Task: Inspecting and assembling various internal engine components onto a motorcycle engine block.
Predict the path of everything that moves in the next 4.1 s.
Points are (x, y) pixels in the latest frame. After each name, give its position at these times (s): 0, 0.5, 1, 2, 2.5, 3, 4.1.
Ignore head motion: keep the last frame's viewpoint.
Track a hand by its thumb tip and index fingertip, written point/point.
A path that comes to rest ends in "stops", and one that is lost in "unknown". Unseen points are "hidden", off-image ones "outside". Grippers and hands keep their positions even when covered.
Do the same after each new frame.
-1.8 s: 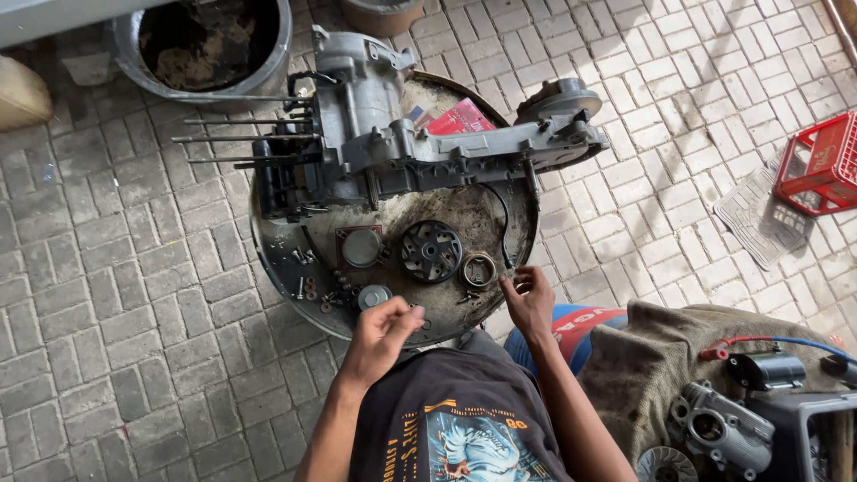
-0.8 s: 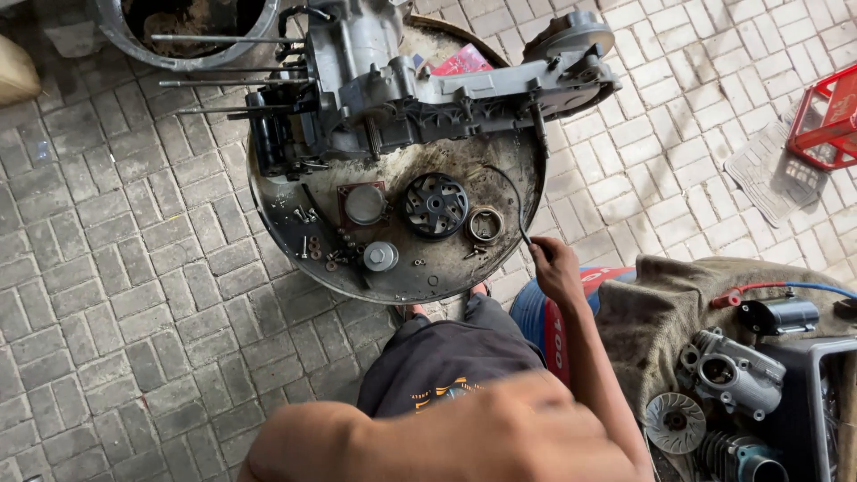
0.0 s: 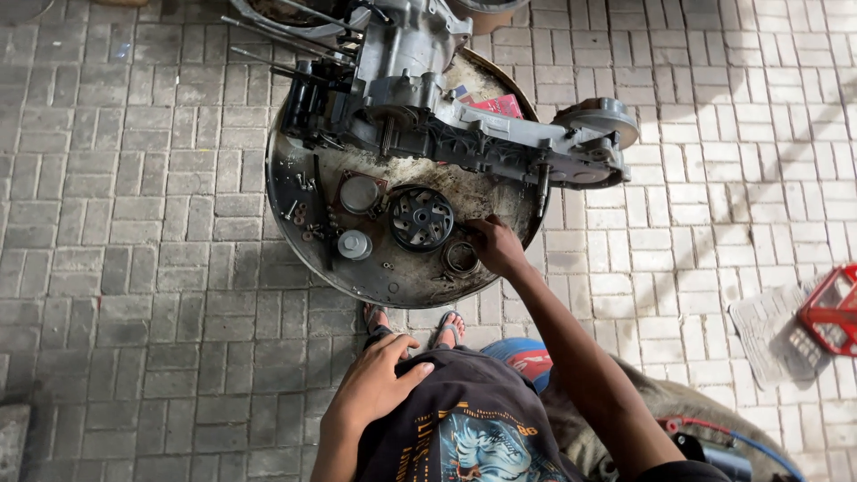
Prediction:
left hand: (427, 364)/(417, 353) (469, 368)/(466, 352) (588, 435)/(527, 407) (434, 257)/(419, 261) (556, 202)/(551, 198) (623, 93)/(612, 95) (585, 94)/(584, 100)
right hand: (470, 237)/(465, 221) (495, 316)/(513, 329) (476, 354)/(482, 361) (622, 180)/(638, 176) (620, 124)/(628, 97) (628, 139)/(629, 122) (594, 17)/(585, 26)

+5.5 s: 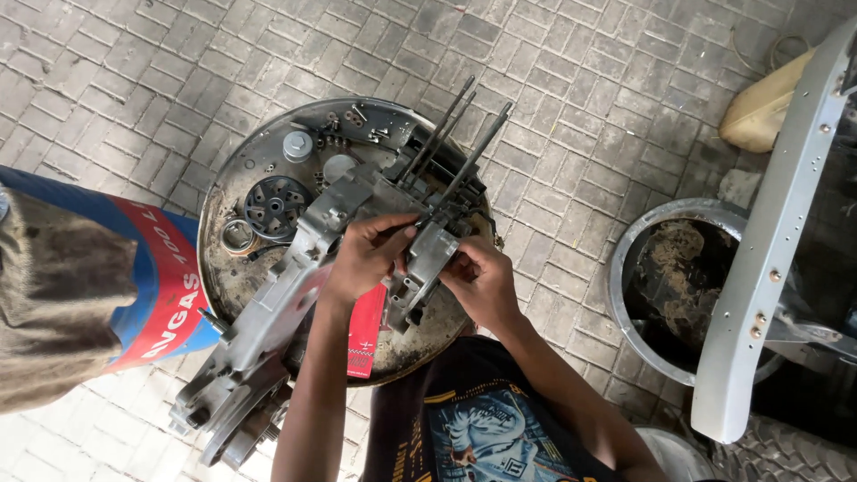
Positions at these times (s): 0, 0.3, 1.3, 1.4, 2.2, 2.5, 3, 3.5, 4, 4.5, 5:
left hand: (409, 232)/(417, 217) (413, 231)/(416, 218) (398, 318)/(397, 304) (389, 361)/(391, 352) outside outside outside outside outside outside outside
right hand: (439, 267)/(443, 250) (447, 260)/(448, 250) (451, 309)/(459, 280) (447, 313)/(455, 285) (420, 325)/(423, 270) (399, 362)/(411, 313) outside outside outside outside outside

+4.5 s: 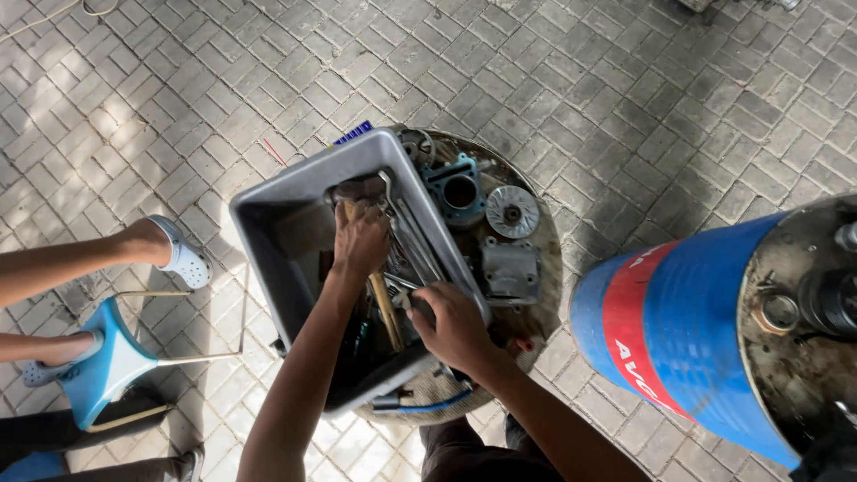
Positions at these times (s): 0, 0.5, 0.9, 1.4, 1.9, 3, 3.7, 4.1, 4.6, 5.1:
thin metal wrench: hidden hidden (374, 243) (405, 272) (554, 368) outside outside outside outside outside
left hand: (385, 232)/(386, 224) (370, 232)/(379, 227) (366, 223)/(375, 207) (398, 252)/(417, 250) (542, 315)/(556, 332) outside outside outside outside outside
right hand: (412, 309)/(413, 295) (387, 252)/(392, 230) (379, 251)/(375, 252) (418, 281)/(406, 292) (566, 407)/(555, 416) outside outside outside outside outside

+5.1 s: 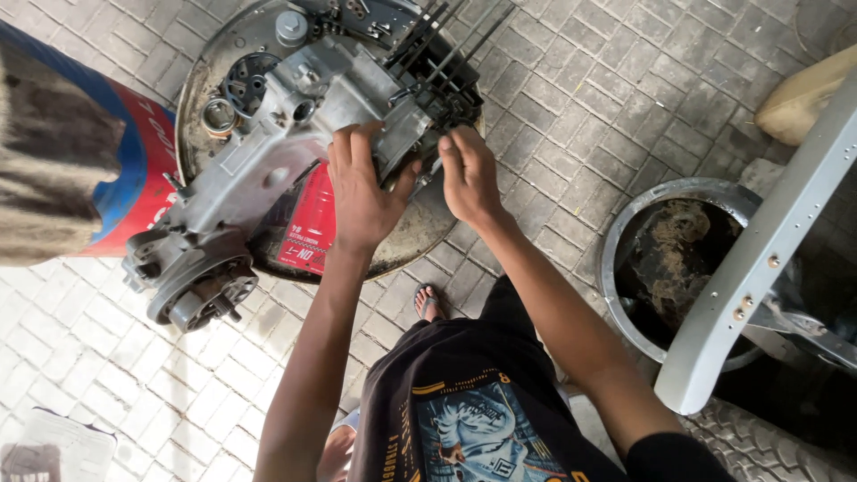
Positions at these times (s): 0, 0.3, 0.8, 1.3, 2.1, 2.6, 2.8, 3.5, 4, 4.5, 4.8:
thin metal wrench: (437, 163) hidden hidden hidden hidden hidden hidden hidden hidden hidden (464, 129)
left hand: (419, 168)/(381, 126) (419, 154)/(381, 117) (422, 148)/(380, 112) (430, 151)/(387, 101) (404, 149)/(391, 111) (408, 150)/(389, 108) (412, 158)/(391, 111) (413, 158)/(391, 114) (415, 145)/(389, 112) (408, 154)/(387, 108) (403, 149)/(385, 105)
right hand: (447, 138)/(446, 162) (429, 138)/(437, 155) (426, 138)/(435, 149) (418, 148)/(421, 139) (427, 155)/(434, 149) (434, 151)/(479, 137) (435, 153)/(487, 136) (431, 148)/(485, 129) (437, 157)/(462, 136) (454, 136)/(487, 121) (462, 106)/(476, 72)

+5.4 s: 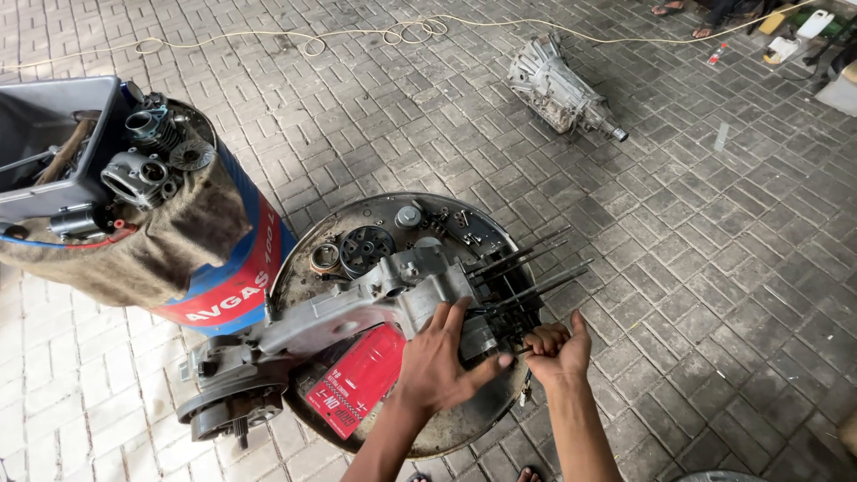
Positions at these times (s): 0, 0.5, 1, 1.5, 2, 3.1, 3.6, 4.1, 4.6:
thin metal wrench: (528, 351) (517, 353) (516, 354) (520, 354) (520, 352) (519, 390) (520, 402) (503, 385) (502, 379)
left hand: (510, 357)/(467, 297) (498, 352)/(471, 311) (473, 342)/(473, 312) (474, 349)/(470, 312) (476, 346)/(470, 307) (528, 439)/(523, 463) (525, 423)/(530, 436) (516, 389)/(515, 399) (516, 381)/(514, 403)
right hand: (574, 312)/(569, 339) (541, 317)/(554, 324) (542, 314)/(560, 327) (544, 311)/(560, 323) (548, 309)/(559, 317) (513, 381)/(497, 367) (529, 426)/(503, 421) (521, 424)/(508, 427) (514, 413)/(509, 437)

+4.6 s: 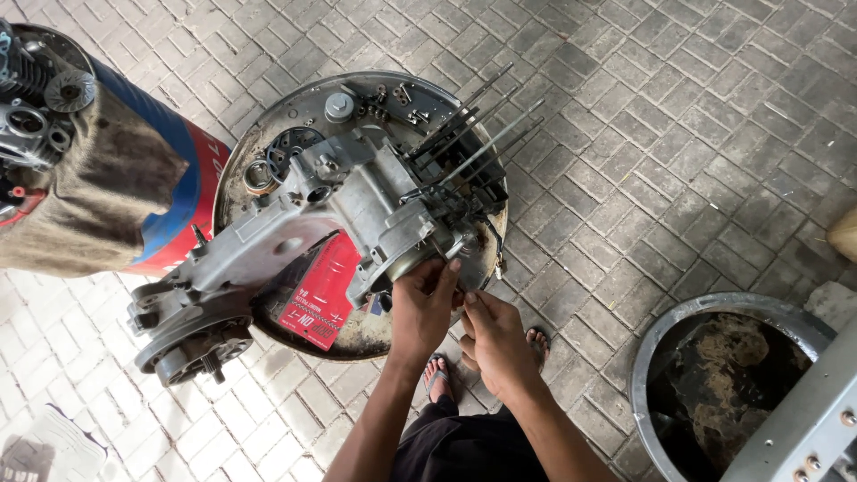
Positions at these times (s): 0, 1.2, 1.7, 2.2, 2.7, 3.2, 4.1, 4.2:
thin metal wrench: (446, 262) (451, 272) (454, 264) (448, 267) (454, 264) (539, 313) (489, 400) (486, 399)
left hand: (458, 262)/(461, 284) (401, 241)/(394, 192) (406, 241)/(400, 191) (402, 241)/(396, 194) (397, 241)/(393, 191) (400, 244)/(401, 196) (440, 417)/(461, 406) (458, 408)/(471, 396)
right hand: (466, 293)/(462, 318) (473, 285)/(482, 306) (463, 272)/(484, 310) (455, 273)/(471, 310) (464, 272)/(482, 307) (526, 343)/(505, 345) (546, 395)/(529, 389) (501, 417)/(489, 379)

